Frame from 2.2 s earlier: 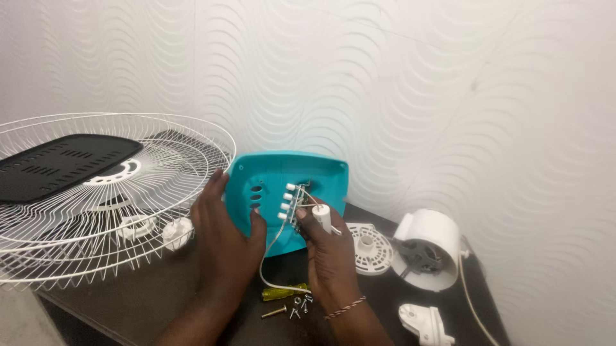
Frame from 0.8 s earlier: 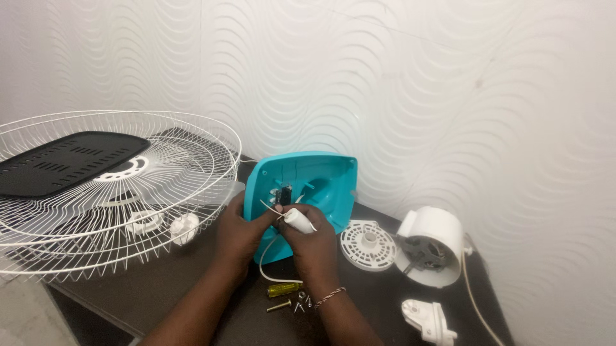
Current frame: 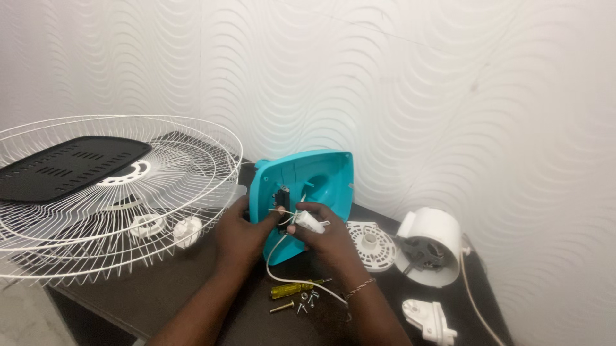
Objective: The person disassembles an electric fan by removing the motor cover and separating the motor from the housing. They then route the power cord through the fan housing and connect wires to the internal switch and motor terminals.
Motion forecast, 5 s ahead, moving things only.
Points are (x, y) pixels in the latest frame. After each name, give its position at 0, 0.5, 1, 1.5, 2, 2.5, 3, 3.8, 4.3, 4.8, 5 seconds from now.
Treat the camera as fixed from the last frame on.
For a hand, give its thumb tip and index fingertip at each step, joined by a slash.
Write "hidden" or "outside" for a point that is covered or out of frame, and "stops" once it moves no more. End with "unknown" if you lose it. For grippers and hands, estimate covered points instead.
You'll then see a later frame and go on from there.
teal plastic fan base: (302, 197) (297, 193) (301, 197) (301, 197) (296, 190) (291, 182) (299, 192) (307, 202) (310, 201) (313, 204) (314, 205)
black push-button switch: (282, 206) (276, 200) (281, 203) (280, 203) (275, 201) (270, 196) (277, 201) (287, 211) (288, 209) (293, 212) (293, 212)
white cylindrical capacitor: (309, 222) (302, 238) (304, 229) (303, 230) (293, 244) stops
white power cord: (274, 278) (274, 278) (274, 278) (274, 278) (288, 272) (317, 244) (347, 225) (372, 269) stops
left hand: (281, 211)/(266, 203) (276, 205)/(262, 197) (280, 208)/(266, 200) (278, 207)/(265, 201) (272, 203)/(259, 196) (267, 198)/(256, 191) (274, 202)/(261, 194) (286, 211)/(273, 197) (288, 213)/(275, 198) (290, 217)/(276, 201) (290, 218)/(274, 200)
right hand: (291, 231)/(298, 210) (295, 254)/(295, 202) (303, 241)/(300, 216) (306, 240)/(320, 228) (284, 273)/(291, 267) (307, 242)/(312, 239) (347, 223)/(356, 227) (286, 241)/(297, 222) (294, 234)/(298, 228) (294, 233)/(305, 187) (297, 229)/(303, 192)

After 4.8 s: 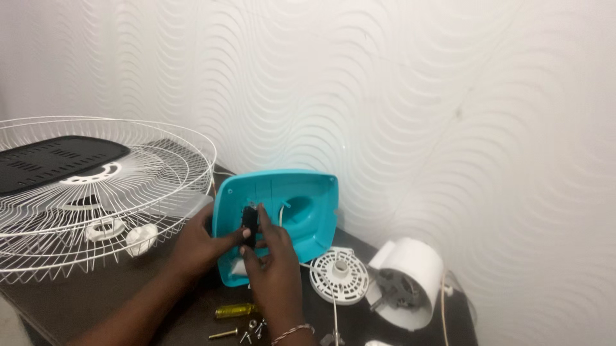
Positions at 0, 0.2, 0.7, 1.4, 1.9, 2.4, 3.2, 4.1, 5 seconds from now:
small silver screw: hidden hidden hidden hidden hidden (250, 321) (269, 231) (256, 207) (254, 204)
left hand: (248, 232)/(239, 213) (248, 234)/(238, 213) (244, 228)/(236, 207) (244, 232)/(231, 199) (246, 232)/(231, 195) (248, 230)/(236, 201) (251, 230)/(239, 202) (251, 231)/(239, 208) (246, 218)/(238, 207)
right hand: (243, 251)/(262, 202) (249, 247)/(262, 208) (244, 243)/(256, 205) (252, 247)/(256, 219) (265, 309)/(271, 311) (255, 316)/(256, 312) (265, 235)/(269, 227) (256, 207)/(261, 204) (254, 205)/(260, 204)

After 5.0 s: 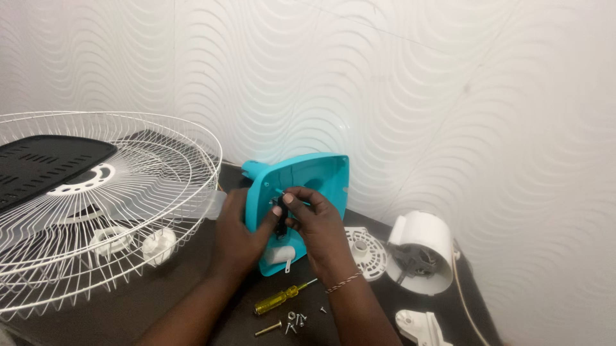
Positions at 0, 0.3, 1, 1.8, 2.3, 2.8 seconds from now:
left hand: (277, 210)/(264, 200) (277, 210)/(258, 193) (277, 208)/(277, 189) (274, 210)/(274, 192) stops
right hand: (286, 196)/(286, 194) (285, 197)/(287, 186) (281, 199)/(276, 192) (281, 197)/(277, 193) (280, 212)/(276, 205) (277, 224)/(276, 206)

